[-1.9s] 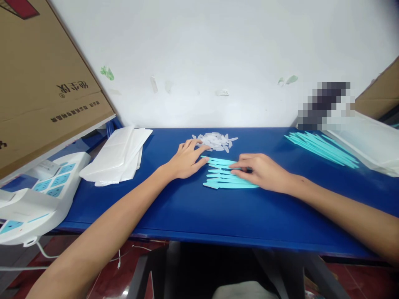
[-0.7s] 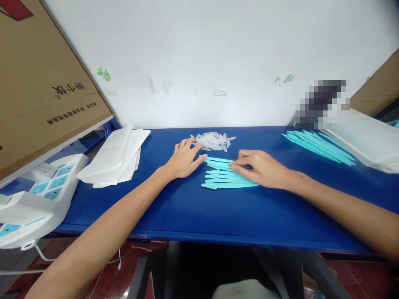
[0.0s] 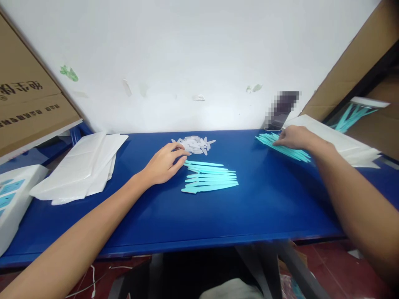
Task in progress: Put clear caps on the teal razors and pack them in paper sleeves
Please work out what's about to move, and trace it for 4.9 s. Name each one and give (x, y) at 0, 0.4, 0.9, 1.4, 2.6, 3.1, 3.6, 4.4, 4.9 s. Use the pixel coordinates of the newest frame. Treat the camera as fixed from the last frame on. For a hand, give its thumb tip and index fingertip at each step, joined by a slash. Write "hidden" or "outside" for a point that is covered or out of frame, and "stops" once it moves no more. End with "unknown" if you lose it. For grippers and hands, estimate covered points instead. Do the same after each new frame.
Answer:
left hand: (185, 158)/(190, 157) (185, 157)/(189, 157) (181, 151)/(184, 149) (183, 161)/(190, 160) (183, 166)/(191, 161) (185, 168)/(193, 164) (186, 171)/(195, 169) (187, 177)/(199, 170) (193, 174)/(200, 165)
right hand: (273, 143)/(280, 146) (277, 138)/(278, 142) (206, 155)/(208, 158) (216, 162)/(217, 159) (211, 178)/(202, 171) (211, 179)/(203, 172) (210, 179)/(204, 173) (211, 179)/(205, 174) (212, 182)/(204, 178)

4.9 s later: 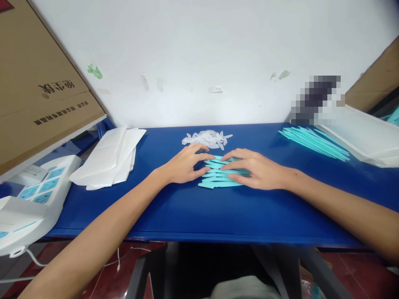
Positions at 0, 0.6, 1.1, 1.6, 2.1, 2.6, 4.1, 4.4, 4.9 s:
pair of teal razors: (217, 159) (217, 159) (217, 158) (217, 158) (220, 159) (221, 159) (229, 152) stops
left hand: (209, 168)/(216, 160) (214, 177)/(217, 159) (211, 168)/(214, 158) (206, 161)/(213, 157) (195, 150)/(201, 145) (195, 153)/(201, 145) (190, 153)/(197, 152) (191, 150)/(193, 152) (193, 149)/(195, 151)
right hand: (229, 177)/(220, 173) (234, 177)/(220, 180) (228, 187)/(219, 185) (227, 175)/(223, 171) (234, 157)/(230, 153) (234, 159)/(234, 161) (245, 156)/(244, 157) stops

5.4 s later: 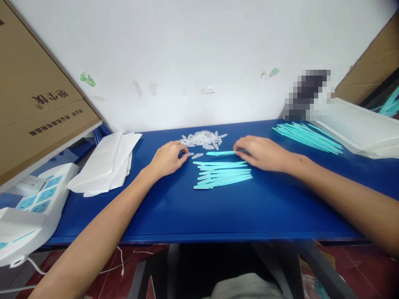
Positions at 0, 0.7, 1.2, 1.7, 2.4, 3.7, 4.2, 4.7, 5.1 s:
left hand: (188, 154)/(187, 156) (195, 152)/(190, 156) (197, 155)/(195, 158) (198, 157)/(196, 157) (200, 158)/(200, 159) stops
right hand: (239, 153)/(238, 155) (240, 153)/(238, 154) (239, 152)/(237, 154) (236, 150)/(234, 151) (233, 154)/(229, 155) (234, 149)/(230, 153) stops

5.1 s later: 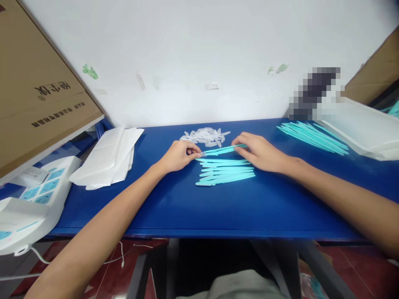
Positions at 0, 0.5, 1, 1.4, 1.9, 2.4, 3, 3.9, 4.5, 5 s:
pair of teal razors: (222, 150) (221, 151) (220, 151) (219, 152) (215, 147) (214, 144) (242, 130) (240, 138) stops
clear razor cap: (203, 154) (204, 153) (204, 154) (205, 154) (205, 146) (204, 145) (230, 129) (236, 138) stops
clear razor cap: hidden hidden hidden hidden hidden hidden hidden hidden (210, 144) (192, 151)
left hand: (201, 155)/(201, 156) (202, 155)/(202, 156) (202, 155)/(202, 156) (203, 155)/(202, 156) (202, 146)/(202, 151) (198, 140)/(192, 154) (190, 139)/(184, 150) (195, 145)/(202, 145) (210, 147)/(208, 147) (191, 153)/(192, 154)
right hand: (235, 148)/(232, 150) (235, 146)/(231, 151) (235, 145)/(230, 151) (232, 148)/(227, 152) (227, 146)/(219, 148) (223, 145)/(217, 152) (251, 133)/(252, 139) (238, 151)/(239, 152) (231, 161)/(227, 162) (227, 159)/(223, 160)

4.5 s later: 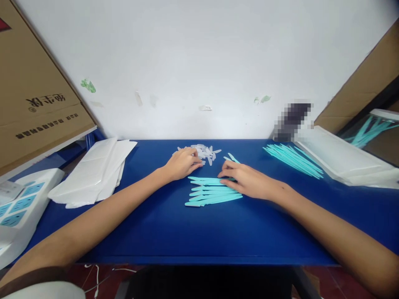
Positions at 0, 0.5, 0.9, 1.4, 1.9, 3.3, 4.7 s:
pair of teal razors: (212, 180) (207, 180) (204, 180) (210, 164) (212, 166) (206, 173) (201, 175)
clear razor cap: (203, 162) (184, 168) (183, 168) (180, 169) (177, 171) (187, 174) (190, 174)
left hand: (202, 165)/(201, 164) (184, 171)/(185, 171) (183, 170)/(185, 165) (178, 169)/(181, 171) (175, 171)/(180, 170) (190, 178)/(187, 175) (191, 176)/(188, 176)
right hand: (222, 182)/(218, 181) (218, 179)/(214, 179) (216, 179)/(215, 181) (223, 168)/(221, 166) (225, 167)/(218, 166) (216, 174)/(209, 172) (213, 176)/(203, 172)

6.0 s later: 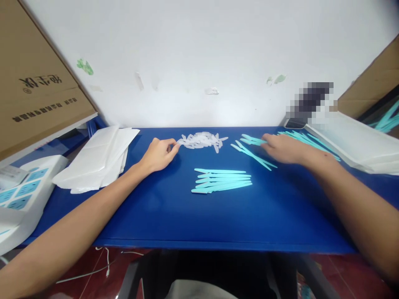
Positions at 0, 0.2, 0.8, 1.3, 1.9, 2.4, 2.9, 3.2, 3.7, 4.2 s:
pair of teal razors: (221, 173) (221, 173) (221, 173) (216, 172) (213, 169) (211, 166) (214, 166) (218, 166) (219, 163) (224, 163)
clear razor cap: hidden hidden hidden hidden hidden hidden hidden (182, 146) (179, 150) (182, 156)
left hand: (180, 146)/(178, 153) (182, 148)/(180, 153) (183, 151)/(183, 154) (183, 151)/(185, 151) (184, 152)/(185, 151) (184, 151)/(186, 148) (183, 151)/(185, 142) (180, 149)/(183, 145) (178, 151)/(182, 150) (182, 158)/(181, 158)
right hand: (261, 144)/(263, 147) (256, 149)/(260, 153) (233, 163)/(234, 167) (225, 174)/(225, 173) (225, 171)/(221, 172) (222, 165)/(220, 167) (223, 169)/(225, 170) (228, 174)/(235, 172) (230, 172)/(235, 171) (234, 173)/(241, 173)

